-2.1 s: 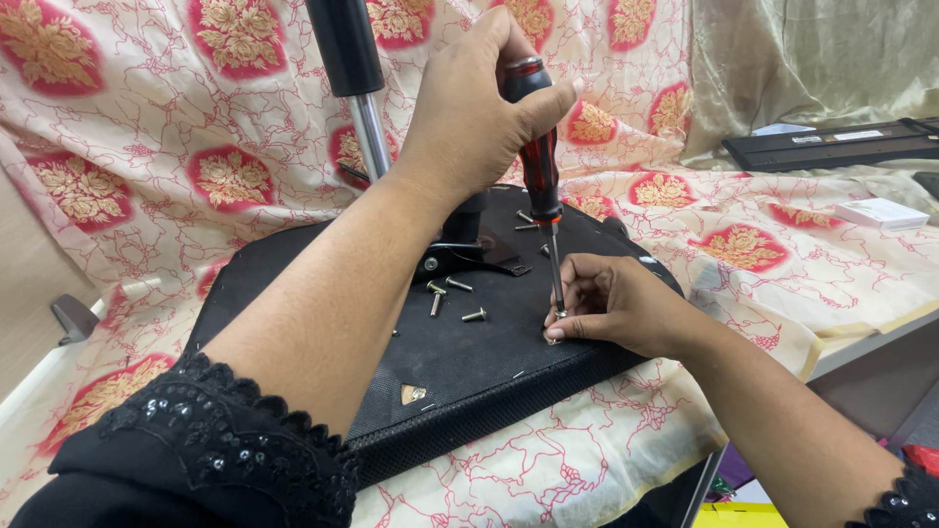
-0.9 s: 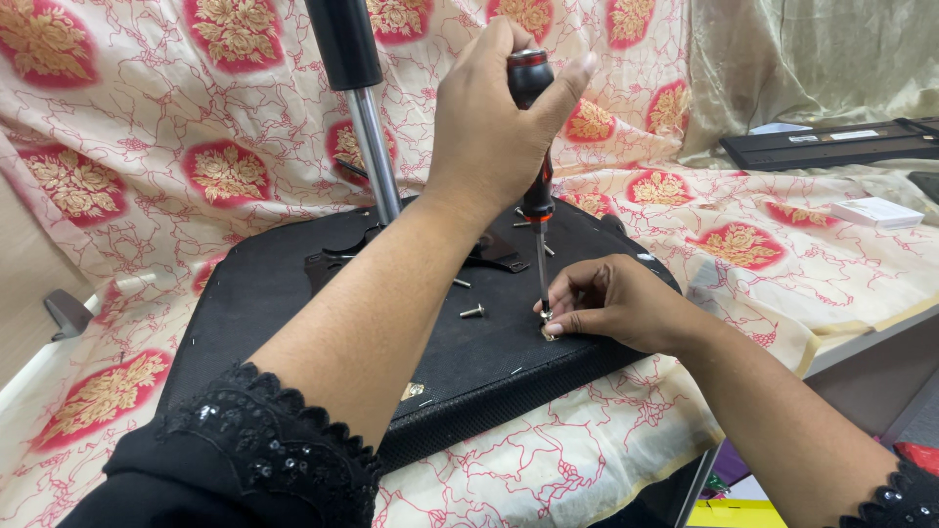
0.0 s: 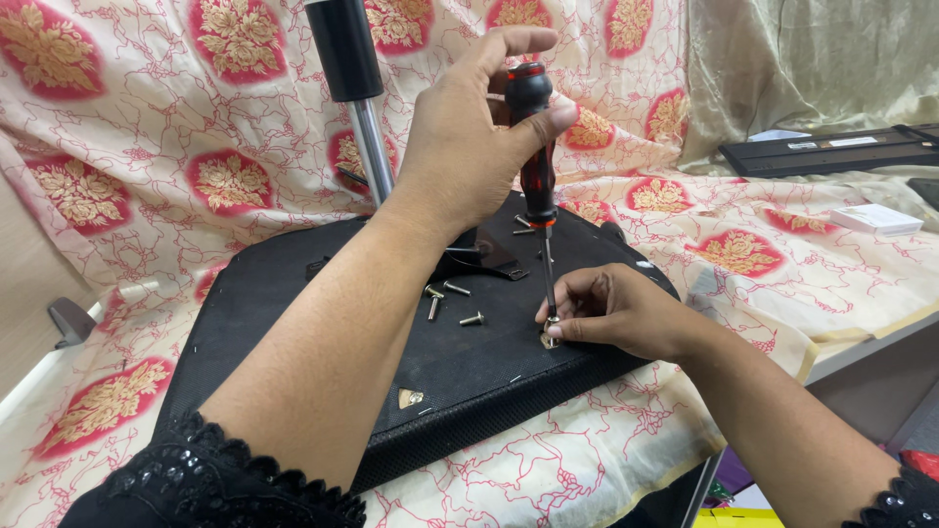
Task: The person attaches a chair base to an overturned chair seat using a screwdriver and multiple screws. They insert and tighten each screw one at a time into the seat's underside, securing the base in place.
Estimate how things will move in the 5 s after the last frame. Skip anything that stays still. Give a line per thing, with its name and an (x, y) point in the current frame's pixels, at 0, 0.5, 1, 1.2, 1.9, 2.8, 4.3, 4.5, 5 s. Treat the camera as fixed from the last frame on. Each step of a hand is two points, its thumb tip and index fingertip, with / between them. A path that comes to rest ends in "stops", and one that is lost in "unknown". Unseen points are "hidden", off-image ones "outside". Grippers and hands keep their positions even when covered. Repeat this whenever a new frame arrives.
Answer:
left hand: (568, 119)/(544, 53) (569, 88)/(533, 77) (575, 120)/(549, 58) (586, 101)/(552, 80) (548, 72)/(560, 58) (569, 98)/(527, 82) (558, 73)/(558, 43) (554, 74)/(575, 56) (560, 55)/(558, 72)
right hand: (555, 334)/(563, 327) (553, 331)/(574, 330) (550, 333)/(572, 336) (549, 332)/(569, 336) (551, 337)/(556, 337) (556, 336)/(531, 324) (559, 308)/(538, 314) (558, 311)/(544, 323) (550, 319)/(544, 326)

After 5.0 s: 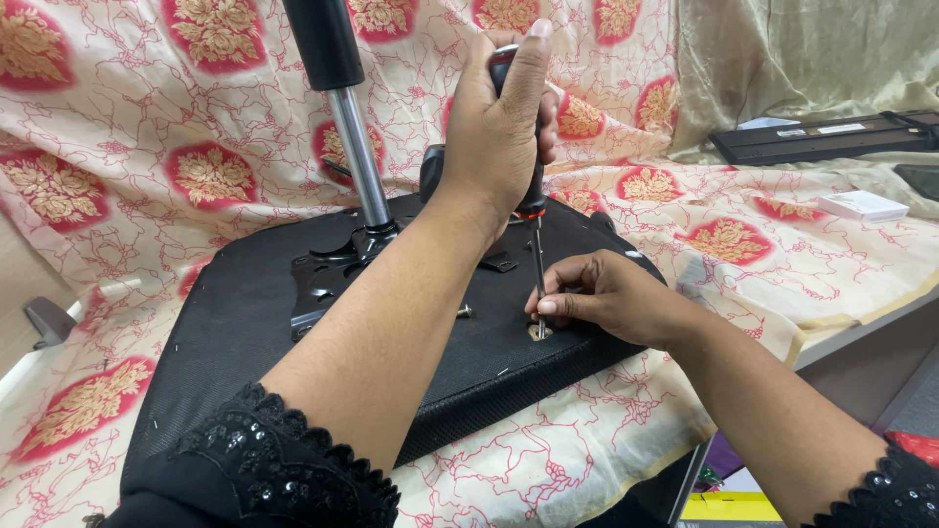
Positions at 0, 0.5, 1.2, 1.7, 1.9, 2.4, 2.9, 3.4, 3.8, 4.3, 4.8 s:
black and red screwdriver: (533, 195) (460, 186) (423, 251) (423, 256) (426, 255) (413, 257) stops
left hand: (543, 33)/(542, 52) (373, 34)/(391, 57) (339, 164)/(361, 180) (347, 182)/(366, 195) (350, 181)/(369, 196) (328, 182)/(348, 193) stops
right hand: (538, 306)/(532, 314) (539, 328)/(547, 318) (540, 322)/(544, 314) (540, 323)/(532, 304) (530, 308)/(526, 303) (539, 307)/(540, 303) (545, 307)/(550, 302) (548, 324)/(556, 310) (551, 320)/(544, 314) (545, 326)/(538, 319) (554, 319)/(541, 318)

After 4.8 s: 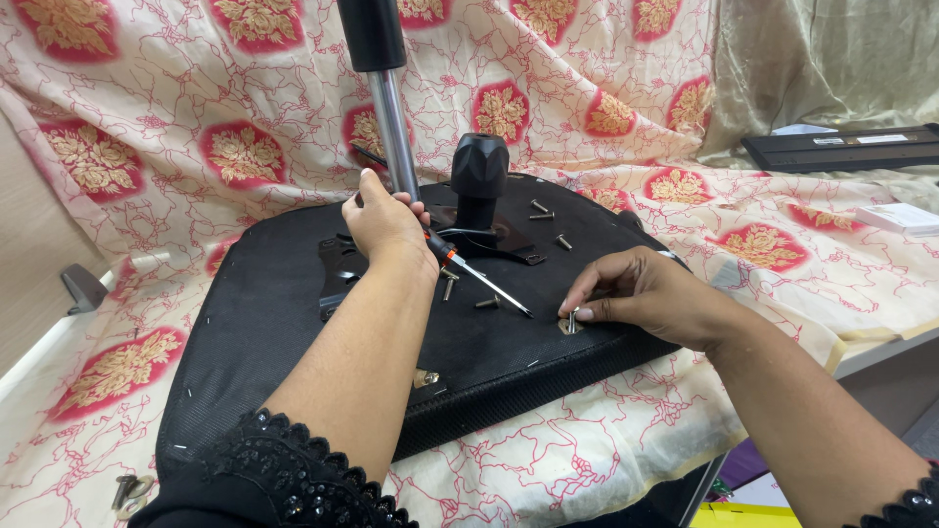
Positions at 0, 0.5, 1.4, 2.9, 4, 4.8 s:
right hand: (581, 315)/(568, 313) (578, 317)/(577, 312) (570, 322)/(557, 304) (571, 319)/(587, 306) (576, 327)/(580, 312) (581, 317)/(572, 312)

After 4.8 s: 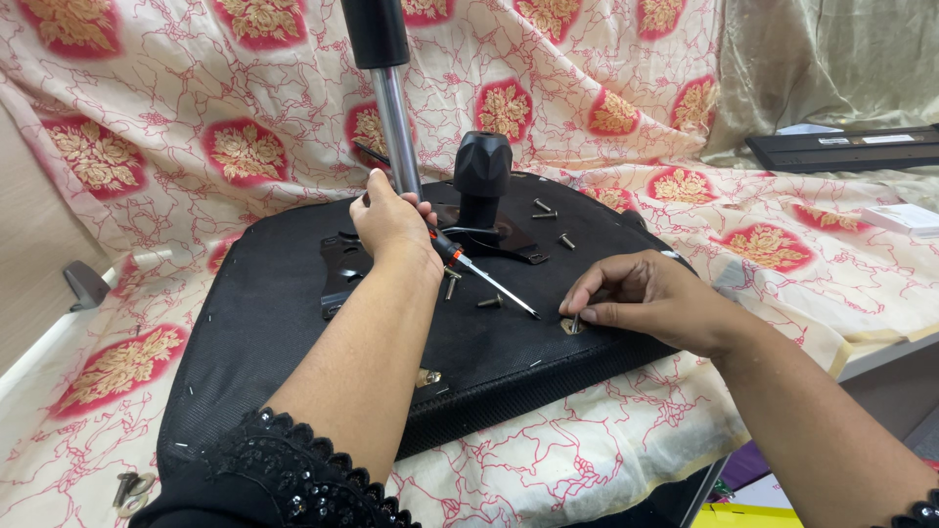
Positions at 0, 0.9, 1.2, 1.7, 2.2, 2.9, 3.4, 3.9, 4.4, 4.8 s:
right hand: (586, 317)/(576, 312) (578, 322)/(584, 312) (584, 317)/(583, 311) (584, 317)/(573, 313) (582, 315)/(565, 301) (580, 322)/(571, 292) (570, 322)/(579, 308) (585, 314)/(578, 312) (574, 320)/(575, 307) (592, 333)/(563, 280)

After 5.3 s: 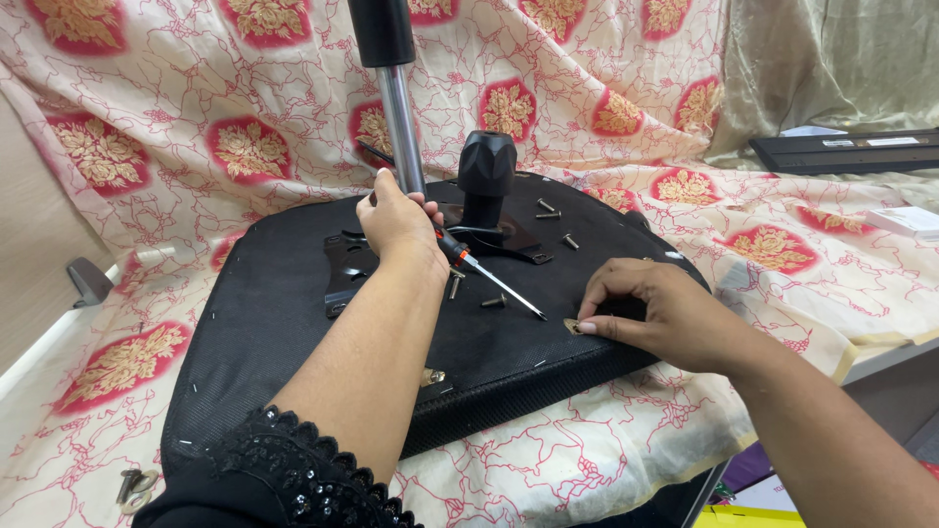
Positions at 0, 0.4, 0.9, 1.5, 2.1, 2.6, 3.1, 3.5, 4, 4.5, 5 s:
black and red screwdriver: (452, 246) (434, 244) (425, 244) (415, 235) (419, 243) (424, 244) (428, 244) stops
silver screw: (584, 320) (584, 279) (515, 274) stops
silver screw: (493, 302) (493, 302) (493, 302) (500, 301) (579, 314) stops
left hand: (381, 169)/(397, 184) (353, 183)/(370, 194) (344, 178)/(356, 189) (314, 194)/(338, 203) (328, 193)/(352, 202) (335, 193)/(362, 200) (340, 191)/(367, 198) (341, 189)/(369, 198) (343, 190)/(372, 197) stops
right hand: (592, 332)/(595, 323) (597, 283)/(601, 284) (497, 268)/(493, 261) (508, 306)/(514, 295) (587, 319)/(579, 309) (586, 321)/(594, 314) (583, 327)/(598, 319) (595, 329)/(593, 320) (588, 318)/(585, 317) (586, 318)/(582, 312) (589, 328)/(569, 311)

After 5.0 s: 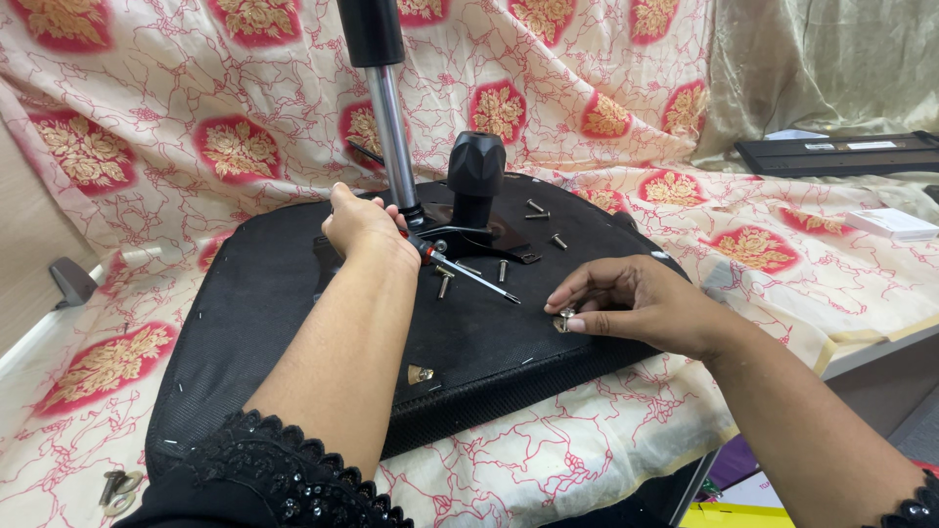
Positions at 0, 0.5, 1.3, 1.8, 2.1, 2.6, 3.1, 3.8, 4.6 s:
black and red screwdriver: (420, 245) (436, 218) (521, 200) (576, 194) (595, 197) (564, 200) (583, 190) (570, 214) (491, 207)
left hand: (337, 186)/(363, 195) (346, 128)/(365, 142) (475, 61)/(487, 83) (610, 51)/(612, 77) (650, 58)/(666, 59) (601, 82)/(553, 86) (594, 52)/(634, 42) (611, 104)/(590, 91) (520, 146)/(494, 73)
right hand: (574, 325)/(554, 309) (578, 290)/(557, 287) (578, 322)/(567, 312) (577, 327)/(580, 314) (575, 322)/(581, 317) (573, 316)/(576, 318) (578, 299)/(567, 309) (578, 303)/(565, 295) (578, 317)/(587, 314)

